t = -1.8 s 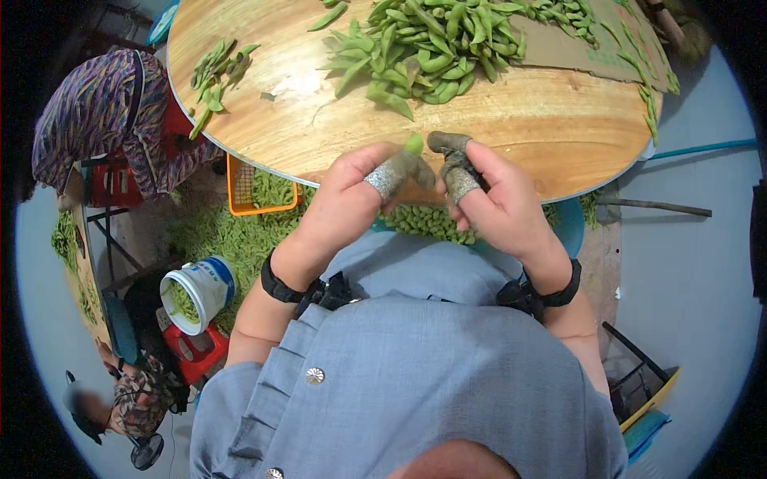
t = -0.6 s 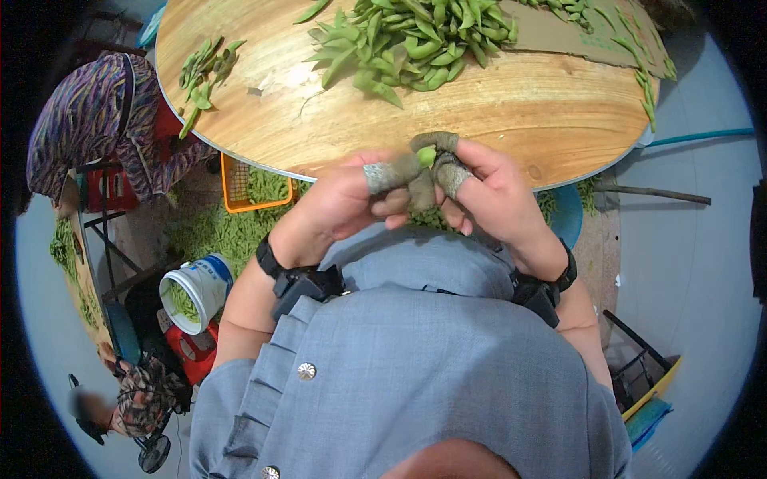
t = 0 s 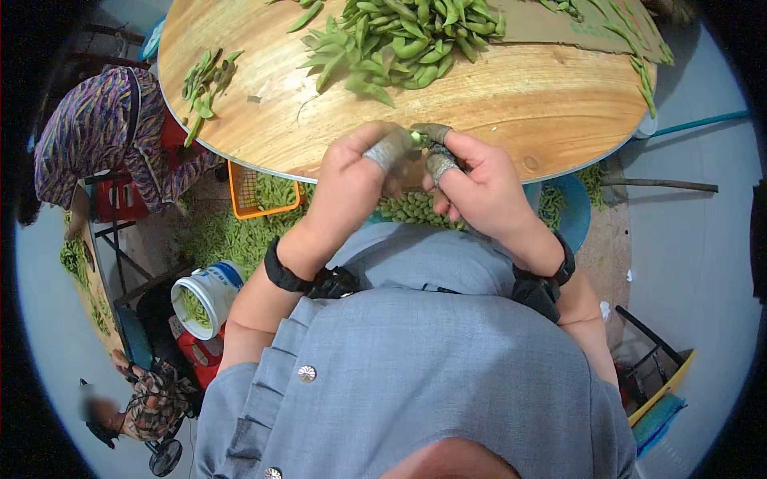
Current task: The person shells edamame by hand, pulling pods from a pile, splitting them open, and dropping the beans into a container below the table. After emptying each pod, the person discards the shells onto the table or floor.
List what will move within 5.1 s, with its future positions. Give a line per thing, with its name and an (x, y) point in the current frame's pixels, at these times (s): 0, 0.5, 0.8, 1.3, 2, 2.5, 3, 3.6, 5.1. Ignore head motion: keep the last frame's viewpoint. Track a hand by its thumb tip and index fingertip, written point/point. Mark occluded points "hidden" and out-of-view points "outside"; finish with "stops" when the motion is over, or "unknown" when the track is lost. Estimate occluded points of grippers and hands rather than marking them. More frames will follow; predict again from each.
green edamame pod: (416, 138) (418, 169) (407, 164) (228, 176) hidden hidden hidden hidden hidden
green edamame pod: (374, 91) (374, 91) (374, 91) (363, 100) (386, 132) (417, 148) (413, 143) (425, 143) (397, 157)
small black-wrapped knife: (446, 157) (449, 162) (437, 161) (394, 108) (426, 124) (443, 146) (445, 152) (450, 152) (449, 171)
left hand: (400, 146)/(410, 145) (398, 174)/(404, 164) (377, 179)/(388, 159) (239, 172)/(228, 152) (376, 156)/(384, 142) (403, 166)/(411, 151) (392, 166)/(399, 148) (402, 165)/(407, 146) (381, 169)/(393, 132)
right hand: (439, 168)/(414, 146) (433, 182)/(437, 168) (421, 185)/(432, 165) (387, 125)/(389, 107) (411, 142)/(401, 134) (441, 161)/(411, 131) (441, 169)/(412, 143) (443, 160)/(416, 146) (430, 189)/(430, 184)

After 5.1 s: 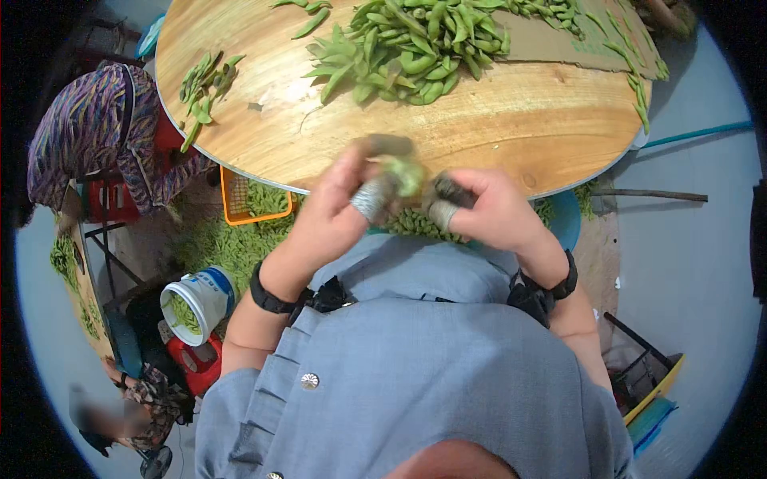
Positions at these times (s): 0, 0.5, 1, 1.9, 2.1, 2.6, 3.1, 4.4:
small brownish pod: hidden (403, 81) (414, 130) (218, 129) stops
green edamame pod: hidden hidden hidden (365, 151) (371, 149) (409, 158) (411, 157) (451, 176)
small black-wrapped knife: (454, 190) (418, 82) (447, 145) (441, 170) (458, 174) (443, 172) (442, 170) (472, 168)
left hand: (391, 189)/(402, 150) (226, 183)/(220, 157) (389, 133)/(400, 123) (375, 173)/(391, 163) (371, 165)/(390, 156) (400, 181)/(415, 180) (404, 179)/(405, 165) (431, 208)/(443, 211)
right hand: (435, 207)/(435, 202) (404, 97)/(422, 90) (422, 165)/(442, 144) (422, 188)/(415, 170) (449, 191)/(433, 168) (450, 195)/(419, 152) (444, 191)/(415, 149) (460, 189)/(459, 174)

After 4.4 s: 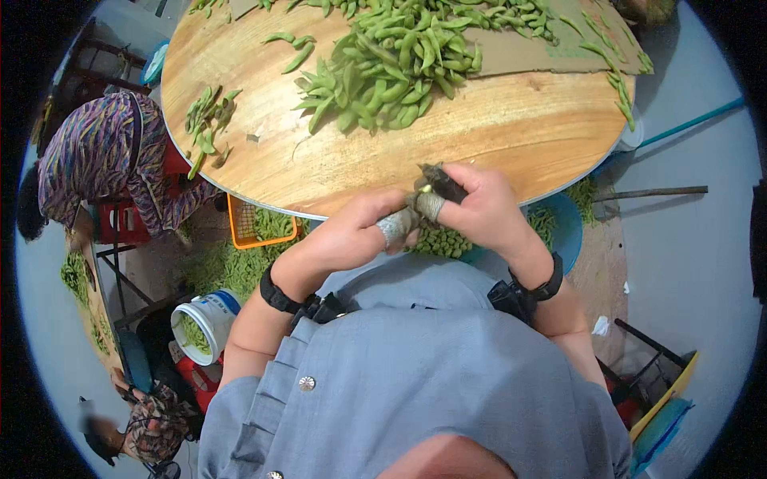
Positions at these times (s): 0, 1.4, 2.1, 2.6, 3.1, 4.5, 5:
green edamame pod: (424, 192) (343, 201) hidden hidden hidden hidden hidden
blemished edamame pod: hidden hidden (394, 168) (406, 163) (414, 172) (413, 185) (404, 217)
small black-wrapped knife: (443, 183) (439, 202) (418, 172) (434, 180) (434, 183) (442, 202) (447, 186)
left hand: (407, 223)/(419, 225) (327, 211)/(333, 216) (372, 173)/(378, 160) (393, 195)/(406, 188) (397, 191)/(402, 186) (391, 188)/(407, 203) (396, 199)/(413, 223)
right hand: (433, 204)/(433, 190) (427, 209)/(430, 192) (424, 177)/(412, 153) (430, 200)/(410, 173) (432, 186)/(405, 161) (443, 219)/(420, 202) (427, 207)/(424, 196)

